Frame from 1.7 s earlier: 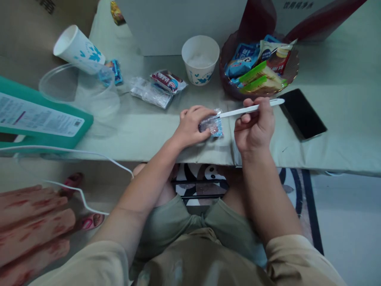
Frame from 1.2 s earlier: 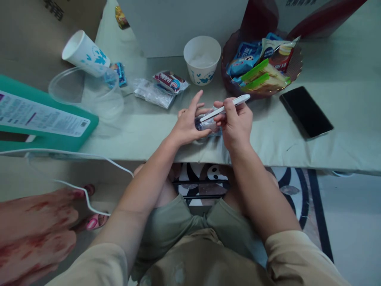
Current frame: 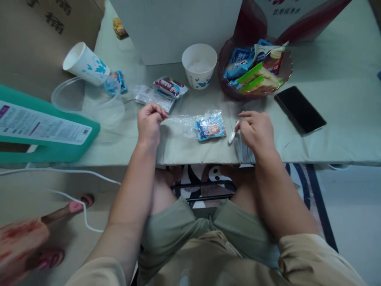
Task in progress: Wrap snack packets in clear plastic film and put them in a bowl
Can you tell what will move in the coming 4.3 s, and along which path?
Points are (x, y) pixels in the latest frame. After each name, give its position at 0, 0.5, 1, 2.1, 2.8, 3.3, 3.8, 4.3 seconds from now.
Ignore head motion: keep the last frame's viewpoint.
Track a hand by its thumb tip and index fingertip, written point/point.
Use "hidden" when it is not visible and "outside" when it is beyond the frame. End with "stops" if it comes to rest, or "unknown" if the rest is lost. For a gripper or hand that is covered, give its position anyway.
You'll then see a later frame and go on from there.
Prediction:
white utility knife: (234, 133) (237, 131) (241, 128) stops
blue and red-white snack packets: (210, 126) (206, 131) (199, 128) (194, 128) (197, 130) (198, 133) (221, 93) (247, 50)
clear plastic film sheet: (192, 125) (196, 128) (209, 125) (202, 137) (203, 140) (205, 125) (207, 135) (206, 136)
left hand: (164, 114)/(162, 115) (181, 122)/(184, 118) (170, 119)/(172, 115) (187, 135)/(186, 124) (185, 111)/(179, 122) (171, 107)/(172, 114) (178, 108)/(178, 116) (182, 110)/(184, 118)
right hand: (242, 123)/(233, 127) (215, 124)/(210, 121) (244, 114)/(237, 107) (215, 133)/(215, 128) (198, 138)/(205, 113) (199, 139)/(200, 127) unknown

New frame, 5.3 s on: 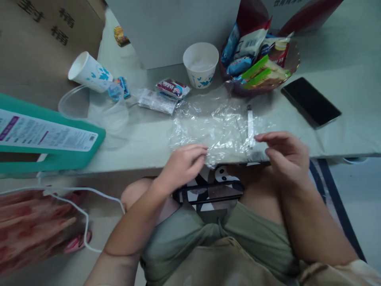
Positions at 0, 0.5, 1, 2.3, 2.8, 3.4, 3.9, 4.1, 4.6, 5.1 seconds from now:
clear plastic film sheet: (214, 130) (205, 137) (195, 152) (194, 143) (199, 148) (181, 144) (195, 121) (201, 123) (200, 132) (191, 125)
left hand: (203, 156)/(210, 159) (156, 158)/(157, 167) (168, 183)/(163, 186) (161, 139)/(153, 152) (169, 139)/(165, 122) (152, 125)/(143, 105) (189, 127)/(190, 123) (184, 128)/(186, 124) (179, 117)/(183, 129) (181, 121)/(174, 120)
right hand: (263, 146)/(259, 139) (233, 162)/(242, 126) (223, 153)/(239, 99) (230, 144)/(237, 126) (235, 153)/(232, 129) (190, 139)/(198, 138) (203, 130)/(201, 126) (214, 123)/(211, 128) (222, 110)/(215, 100) (205, 135)/(202, 135)

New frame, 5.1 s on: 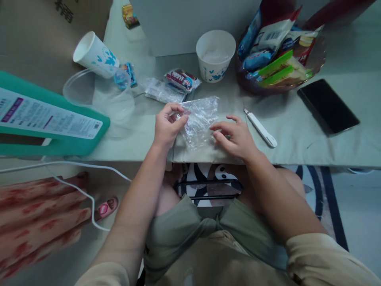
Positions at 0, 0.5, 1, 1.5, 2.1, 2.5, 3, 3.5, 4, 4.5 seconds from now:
clear plastic film sheet: (199, 121) (195, 136) (205, 130) (199, 129) (214, 122) (193, 85) (201, 74) (209, 63) (217, 53) (217, 53)
maroon and light blue snack packets: (182, 81) (182, 81) (182, 81) (182, 81) (182, 81) (182, 81) (182, 81) (184, 79) (186, 77) (204, 107)
clear plastic film sheet: (182, 81) (182, 81) (182, 81) (182, 81) (182, 81) (182, 81) (182, 81) (185, 79) (188, 77) (204, 105)
left hand: (189, 116)/(182, 114) (183, 123)/(181, 102) (191, 126)/(191, 122) (183, 127)/(189, 115) (211, 125)/(211, 120) (191, 88)/(183, 90) (220, 53)/(217, 44) (221, 46)/(220, 50) (188, 85)/(187, 71) (199, 92)/(192, 94)
right hand: (213, 133)/(210, 133) (204, 133)/(205, 129) (218, 123)/(218, 119) (208, 136)/(210, 119) (226, 114)/(218, 119) (225, 104)/(221, 107) (227, 100)/(223, 102) (226, 100)/(224, 99) (213, 112)/(212, 110) (223, 111)/(224, 94)

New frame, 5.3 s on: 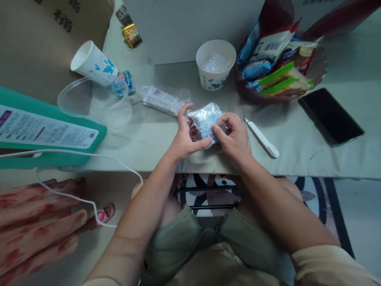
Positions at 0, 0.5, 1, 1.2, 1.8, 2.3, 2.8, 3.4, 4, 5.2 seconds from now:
white utility knife: (262, 138) (257, 131) (230, 126) (224, 128) (245, 124) (268, 125) stops
maroon and light blue snack packets: (207, 124) (199, 114) (211, 120) (212, 120) (208, 117) (207, 125) (214, 129) (217, 132) (223, 131) (213, 140)
clear plastic film sheet: (207, 122) (199, 114) (210, 119) (210, 119) (208, 117) (207, 125) (217, 129) (212, 134) (230, 130) (211, 147)
left hand: (213, 140)/(200, 113) (201, 121)/(192, 115) (215, 128)/(198, 119) (216, 129)/(199, 119) (209, 122)/(189, 120) (208, 131)/(199, 114) (198, 120)/(193, 124) (190, 125)/(186, 119) (199, 129)/(198, 136) (194, 128)/(183, 132)
right hand: (212, 126)/(216, 128) (253, 136)/(255, 126) (229, 130)/(227, 131) (222, 131)/(228, 134) (246, 127)/(246, 125) (228, 143)/(217, 123) (249, 131)/(248, 134) (230, 150)/(226, 129) (266, 121)/(262, 115) (224, 146)/(219, 126)

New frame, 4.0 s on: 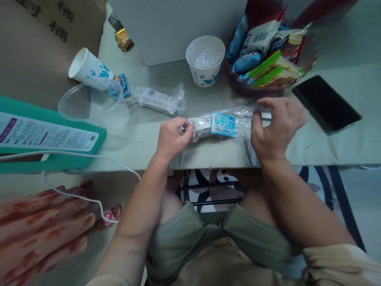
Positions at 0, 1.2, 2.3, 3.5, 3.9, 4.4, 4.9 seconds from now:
maroon and light blue snack packets: (215, 125) (208, 134) (212, 130) (276, 20) (247, 52) stops
clear plastic film sheet: (223, 124) (206, 142) (204, 139) (206, 137) (207, 135) (204, 135) (189, 146)
left hand: (192, 125)/(192, 132) (187, 124)/(178, 129) (191, 132)/(187, 135) (182, 125)/(180, 129) (184, 125)/(186, 128) (181, 126)/(183, 128) (163, 130)/(162, 128)
right hand: (256, 112)/(253, 106) (219, 141)/(213, 121) (210, 142)/(210, 121) outside/(277, 17) (247, 35)/(259, 4) (237, 45)/(234, 31) (222, 106)/(223, 111)

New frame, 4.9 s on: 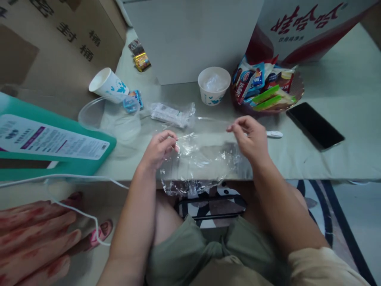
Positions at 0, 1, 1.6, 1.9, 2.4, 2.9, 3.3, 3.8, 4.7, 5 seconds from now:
clear plastic film sheet: (201, 157) (204, 140) (204, 140) (205, 144) (209, 167) (215, 136) (215, 139) (212, 137) (209, 145) (213, 145)
left hand: (178, 142)/(176, 140) (168, 127)/(165, 127) (174, 132)/(168, 136) (178, 142)/(172, 129) (181, 161)/(183, 141) (201, 132)/(201, 134) (191, 124)/(203, 135) (200, 144)/(199, 138) (193, 138)/(186, 120) (204, 145)/(201, 143)
right hand: (231, 123)/(232, 128) (241, 124)/(236, 126) (235, 132)/(234, 124) (243, 138)/(237, 123) (215, 161)/(207, 139) (215, 134)/(214, 137) (224, 133)/(219, 135) (227, 135)/(219, 128) (220, 145)/(221, 139) (222, 139)/(227, 137)

